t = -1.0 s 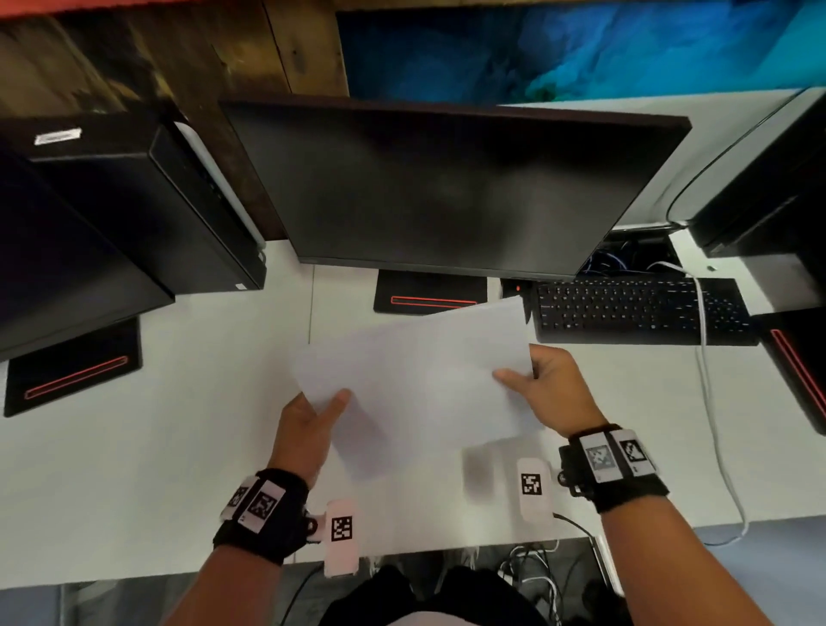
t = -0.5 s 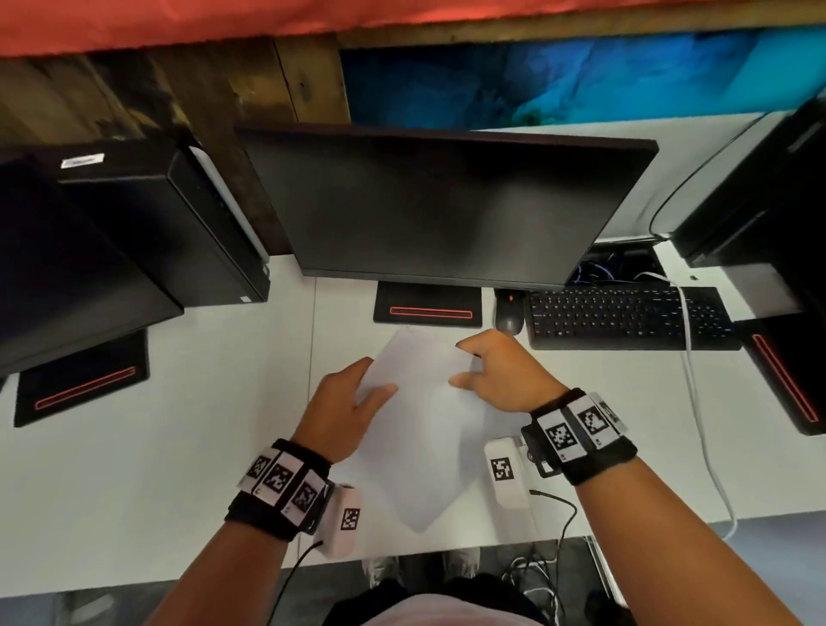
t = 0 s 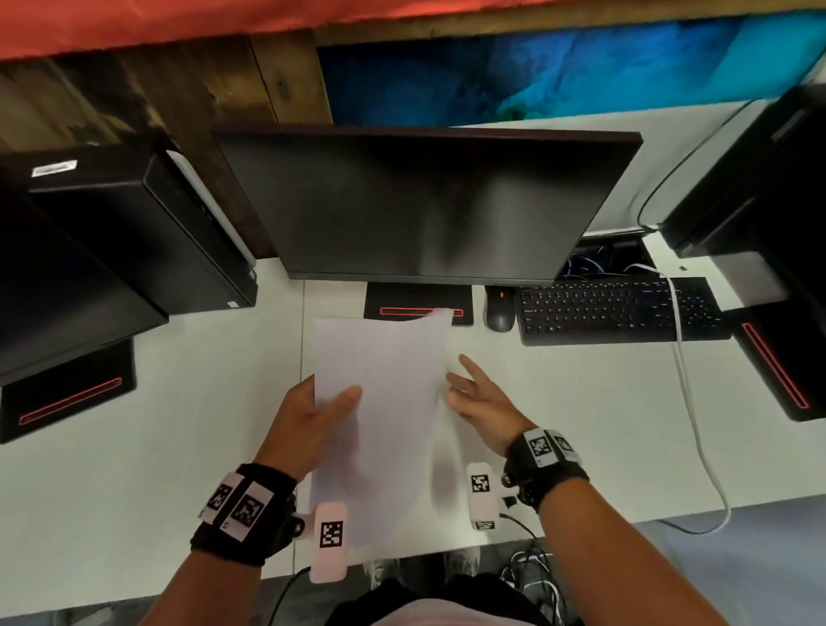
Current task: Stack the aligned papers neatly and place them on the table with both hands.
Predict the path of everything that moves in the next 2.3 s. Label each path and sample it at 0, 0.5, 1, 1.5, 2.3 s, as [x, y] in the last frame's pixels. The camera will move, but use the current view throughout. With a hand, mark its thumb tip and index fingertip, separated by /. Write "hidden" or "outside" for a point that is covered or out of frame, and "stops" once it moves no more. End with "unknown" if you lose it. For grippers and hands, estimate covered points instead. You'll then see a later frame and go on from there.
stack of white papers: [379, 419] [408, 419] [417, 431] [414, 438] [413, 440]
left hand: [359, 386]/[361, 382] [361, 389]/[355, 396] [370, 405]/[367, 401] [367, 413]/[357, 400] [368, 413]/[348, 392]
right hand: [443, 399]/[452, 362] [453, 392]/[448, 386] [461, 406]/[470, 413] [462, 409]/[481, 403] [469, 413]/[477, 407]

